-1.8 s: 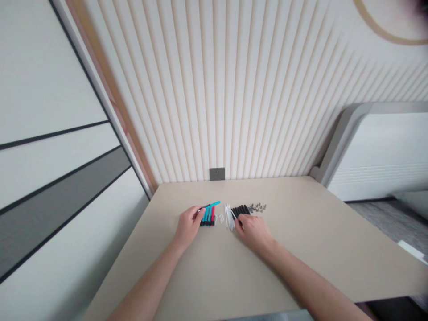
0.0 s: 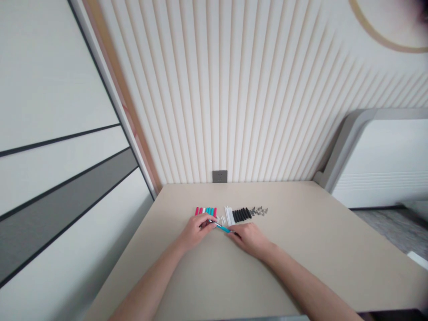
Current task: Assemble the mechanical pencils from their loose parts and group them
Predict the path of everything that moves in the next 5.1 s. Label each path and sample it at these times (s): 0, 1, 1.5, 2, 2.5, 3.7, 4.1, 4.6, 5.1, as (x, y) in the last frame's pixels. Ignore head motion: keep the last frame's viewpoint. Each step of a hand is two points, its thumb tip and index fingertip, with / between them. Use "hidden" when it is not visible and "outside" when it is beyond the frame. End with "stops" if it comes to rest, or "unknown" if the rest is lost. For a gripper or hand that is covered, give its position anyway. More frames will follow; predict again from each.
teal pencil barrel with black clip: (221, 227) (185, 219) (186, 217) (188, 219) stops
left hand: (216, 224)/(217, 223) (184, 226)/(185, 221) (188, 228)/(190, 223) (187, 226)/(188, 225) (187, 226)/(187, 228) (223, 221)/(227, 218) (218, 220)/(220, 218) (224, 227)/(224, 225) (224, 227)/(223, 226)
right hand: (229, 234)/(231, 236) (236, 240)/(230, 240) (230, 243)/(228, 243) (228, 223)/(229, 224) (229, 223)/(232, 225) (224, 225)/(219, 209) (224, 223)/(220, 213) (225, 223)/(223, 217) (226, 222)/(224, 213)

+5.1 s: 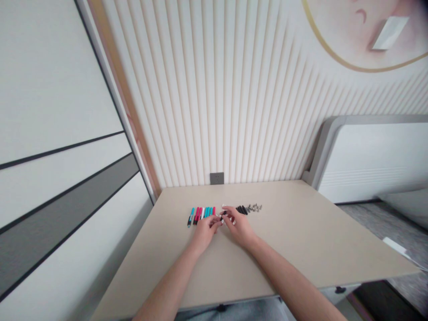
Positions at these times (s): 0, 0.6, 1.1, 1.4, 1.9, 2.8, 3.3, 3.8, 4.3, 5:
left hand: (223, 222)/(222, 222) (221, 224)/(223, 228) (224, 225)/(225, 226) (230, 231)/(234, 226) (235, 222)/(234, 208) (231, 220)/(232, 211) (230, 220)/(231, 212) (230, 220)/(232, 211) (231, 222)/(232, 216) (230, 219)/(234, 216)
right hand: (224, 217)/(222, 210) (222, 222)/(219, 223) (250, 203)/(249, 206) (251, 206)/(251, 209) (242, 203)/(242, 205) (233, 205)/(232, 204) (234, 217)/(231, 212) (236, 216)/(232, 213) stops

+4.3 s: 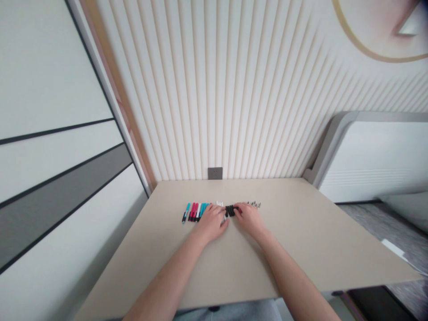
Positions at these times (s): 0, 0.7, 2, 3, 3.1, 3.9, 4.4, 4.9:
teal pencil barrel with black clip: (185, 212) (185, 212) (185, 212) (185, 214) (185, 213) (210, 225) (199, 214) (203, 217)
left hand: (228, 220)/(229, 214) (227, 217)/(231, 214) (175, 210)/(178, 209) (184, 220)/(185, 218) (182, 219)/(184, 219) (202, 226)/(208, 222) (193, 217)/(196, 214) (196, 220)/(199, 218)
right hand: (236, 211)/(233, 209) (236, 213)/(233, 210) (234, 211)/(231, 215) (232, 214)/(229, 217) (232, 214)/(228, 217) (217, 231)/(212, 227) (220, 225)/(217, 223) (219, 225)/(219, 228)

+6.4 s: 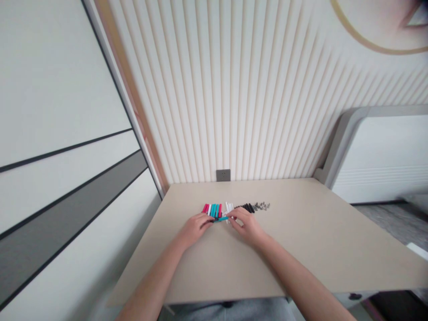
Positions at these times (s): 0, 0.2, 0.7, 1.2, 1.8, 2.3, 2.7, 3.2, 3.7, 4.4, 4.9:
teal pencil barrel with black clip: (219, 219) (213, 209) (217, 216) (218, 217) (218, 217) (217, 216) (217, 215) (209, 209) (211, 212) (217, 216) (208, 208)
white inner lead tube: hidden hidden hidden hidden hidden hidden (232, 214) (229, 209) (229, 210) (231, 215) (223, 205)
left hand: (212, 224)/(216, 222) (211, 218)/(213, 217) (209, 218)/(212, 217) (210, 221)/(212, 220) (210, 220)/(212, 220) (209, 220)/(212, 219) (209, 219)/(211, 218) (201, 213)/(204, 210) (203, 214)/(207, 212) (208, 219)/(210, 217) (203, 212)/(204, 210)
right hand: (231, 220)/(225, 218) (234, 216)/(228, 209) (238, 218)/(236, 220) (240, 218)/(241, 222) (243, 217)/(242, 220) (242, 216)/(241, 220) (237, 217)/(237, 222) (241, 210)/(237, 211) (240, 210)/(236, 212) (235, 215)/(232, 212) (241, 214)/(241, 215)

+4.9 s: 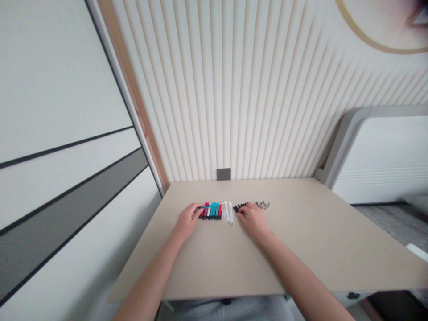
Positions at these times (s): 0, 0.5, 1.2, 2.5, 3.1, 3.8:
right hand: (241, 213)/(240, 214) (239, 214)/(238, 215) (258, 208)/(256, 209) (251, 203)/(249, 205) (242, 207)/(240, 209) (239, 209)/(238, 211)

